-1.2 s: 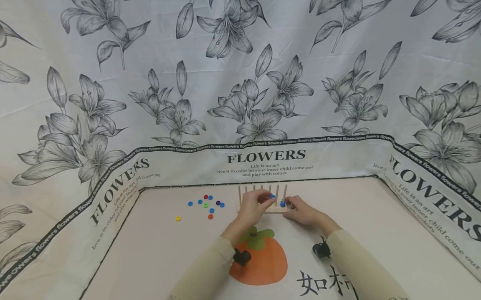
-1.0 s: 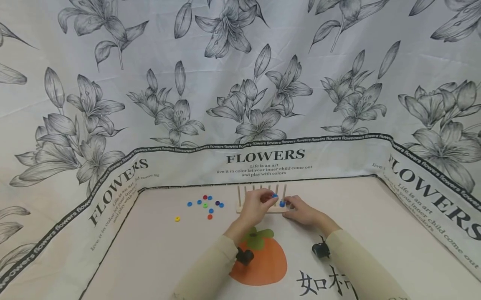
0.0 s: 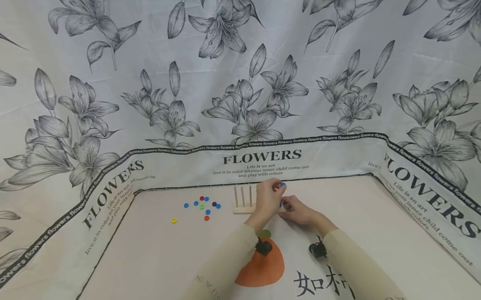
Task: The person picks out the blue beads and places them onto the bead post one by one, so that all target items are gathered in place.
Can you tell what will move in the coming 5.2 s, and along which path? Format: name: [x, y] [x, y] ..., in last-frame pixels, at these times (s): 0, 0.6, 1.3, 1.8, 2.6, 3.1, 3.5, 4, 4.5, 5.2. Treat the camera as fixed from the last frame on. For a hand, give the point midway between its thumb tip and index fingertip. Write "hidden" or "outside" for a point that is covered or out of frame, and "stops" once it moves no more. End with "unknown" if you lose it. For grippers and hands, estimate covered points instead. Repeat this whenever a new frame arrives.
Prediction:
blue bead: [283, 185] [282, 184] [281, 190] [280, 195] [279, 199] stops
left hand: [292, 184] [290, 183] [290, 188] [289, 195] [288, 199] [287, 201] [280, 200] [258, 201] [235, 203] [199, 200]

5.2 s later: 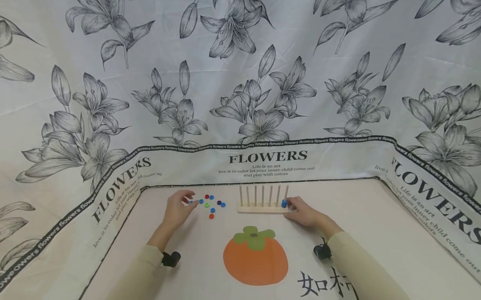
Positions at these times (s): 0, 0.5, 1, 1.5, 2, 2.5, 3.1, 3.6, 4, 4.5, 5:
blue bead: [191, 203] [191, 203] [192, 203] [192, 202] [191, 203] [186, 201] [188, 196] [199, 198] [211, 199] [226, 201] [243, 199]
left hand: [204, 198] [199, 201] [199, 203] [199, 203] [199, 204] [194, 202] [198, 196] [209, 198] [221, 199] [236, 200] [252, 199]

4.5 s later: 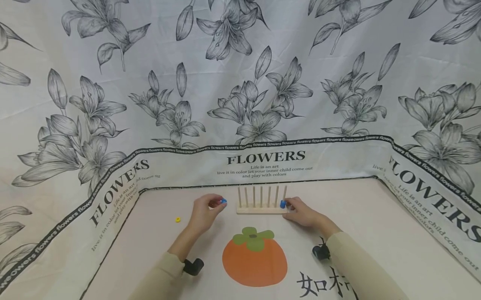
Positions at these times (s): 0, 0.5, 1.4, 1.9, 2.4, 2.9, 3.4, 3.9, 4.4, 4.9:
blue bead: [224, 202] [241, 199] [265, 199] [273, 194] [283, 190] [285, 185] [286, 186] [285, 190] [284, 193] [284, 197]
left hand: [234, 201] [250, 199] [275, 199] [283, 195] [291, 189] [294, 185] [294, 185] [294, 189] [294, 192] [293, 197]

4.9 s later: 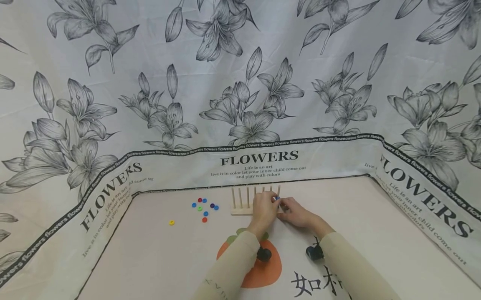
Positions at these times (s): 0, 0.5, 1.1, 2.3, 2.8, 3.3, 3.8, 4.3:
left hand: [286, 197] [284, 200] [271, 202] [202, 198] [201, 202] [202, 204] [200, 204] [199, 198]

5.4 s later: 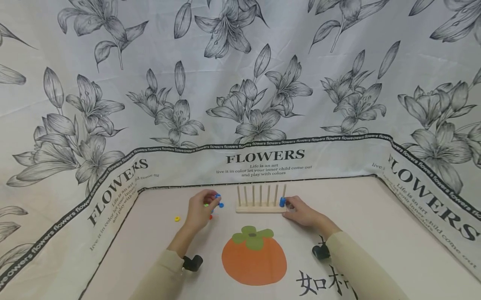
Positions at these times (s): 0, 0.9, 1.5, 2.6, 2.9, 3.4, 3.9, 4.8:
blue bead: [218, 196] [246, 195] [264, 193] [283, 189] [284, 186] [285, 185] [284, 190] [282, 197]
left hand: [228, 197] [255, 195] [273, 193] [292, 187] [293, 186] [293, 184] [293, 188] [292, 197]

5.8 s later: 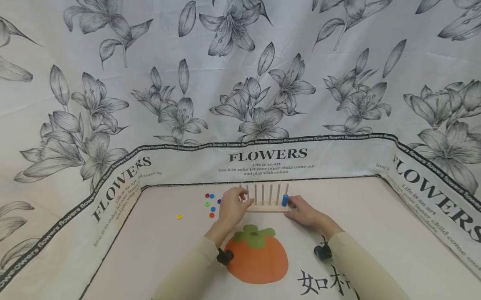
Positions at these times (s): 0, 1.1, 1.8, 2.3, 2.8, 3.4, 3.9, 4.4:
blue bead: [213, 209] [213, 209] [212, 209] [211, 207] [212, 206] [220, 205] [231, 206] [243, 205]
left hand: [259, 196] [220, 207] [221, 209] [220, 206] [221, 204] [231, 204] [240, 205] [253, 204]

